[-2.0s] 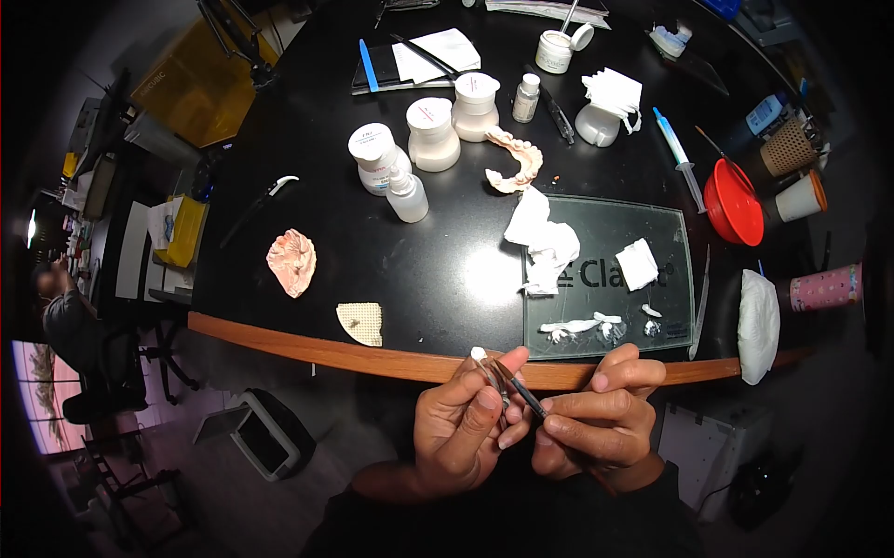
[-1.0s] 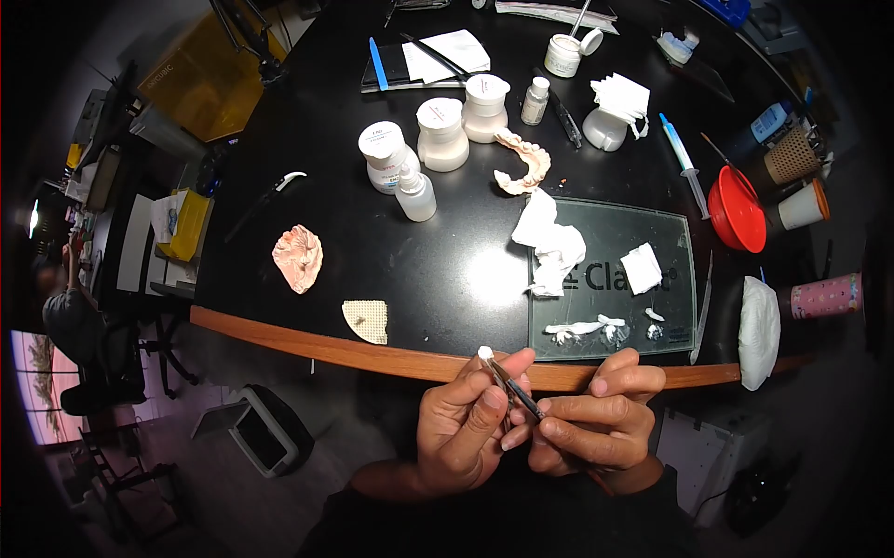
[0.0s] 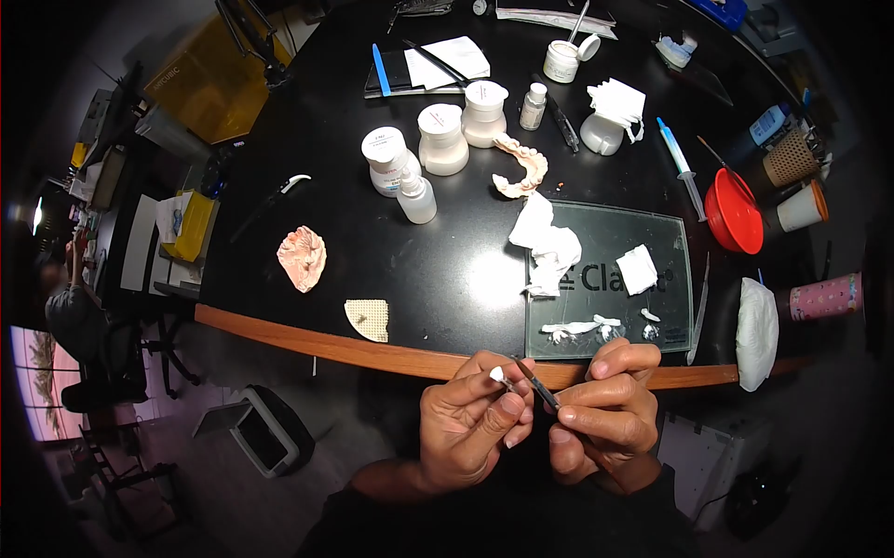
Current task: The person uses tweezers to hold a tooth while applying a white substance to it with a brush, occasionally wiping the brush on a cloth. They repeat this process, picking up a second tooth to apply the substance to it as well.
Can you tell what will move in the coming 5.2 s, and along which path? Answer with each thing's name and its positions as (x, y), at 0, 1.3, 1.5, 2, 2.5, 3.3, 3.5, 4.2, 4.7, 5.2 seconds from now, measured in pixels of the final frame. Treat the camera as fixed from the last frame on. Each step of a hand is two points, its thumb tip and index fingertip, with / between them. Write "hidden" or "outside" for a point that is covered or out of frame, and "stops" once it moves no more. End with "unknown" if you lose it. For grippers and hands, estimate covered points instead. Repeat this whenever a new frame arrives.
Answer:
brush with brown wooden handle: (555, 407) (618, 404) (620, 399) (615, 398) (606, 410) (652, 364) (654, 377) stops
metal tweezers: (506, 391) (473, 385) (471, 380) (469, 374) (479, 371) (523, 355) (528, 357) stops
small white tooth crown: (497, 374) (513, 351) (512, 341) (520, 330) (530, 330) (546, 354) stops
left hand: (507, 401)/(523, 361) (499, 363)/(502, 342) (488, 353)/(496, 335) (494, 344)/(499, 324) (503, 349)/(507, 323) (518, 363)/(524, 340) (518, 365)/(525, 340) (513, 370)/(519, 343) stops
right hand: (549, 424)/(557, 418) (601, 393)/(611, 382) (603, 389)/(612, 378) (596, 391)/(606, 380) (588, 405)/(593, 394) (622, 364)/(621, 351) (620, 374)/(619, 362) (615, 369)/(614, 359) (615, 369)/(615, 361) unknown

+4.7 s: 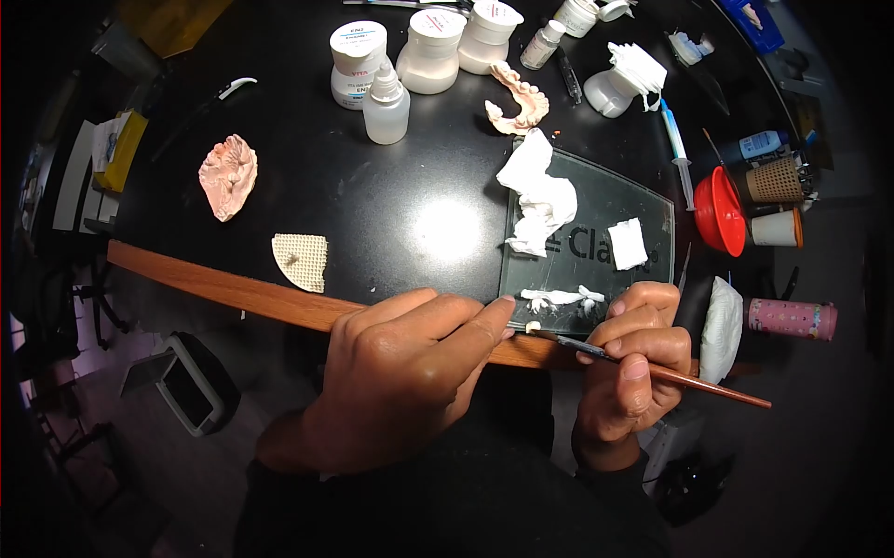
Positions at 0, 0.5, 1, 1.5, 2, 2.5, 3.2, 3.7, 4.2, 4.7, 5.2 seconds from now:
brush with brown wooden handle: (655, 370) (656, 372) (656, 374) (782, 270) (760, 377) (762, 392) (740, 391) (757, 324) (755, 327) (744, 333) (740, 336)
metal tweezers: (511, 326) (513, 327) (511, 327) (550, 346) (580, 240) (578, 245) (649, 226) (581, 216) (545, 229) (534, 232) (532, 231)
small white tooth crown: (532, 326) (532, 327) (532, 327) (575, 355) (631, 241) (648, 239) (667, 237) (656, 256) (638, 274) (633, 278) (632, 279)
left hand: (480, 339)/(497, 308) (476, 337)/(496, 306) (479, 338)/(496, 306) (544, 351)/(560, 328) (604, 252)/(598, 248) (624, 260)/(612, 251) (632, 234)/(643, 210) (595, 246)/(640, 222) (587, 259)/(623, 231) (569, 269)/(610, 245) (580, 270)/(610, 245)

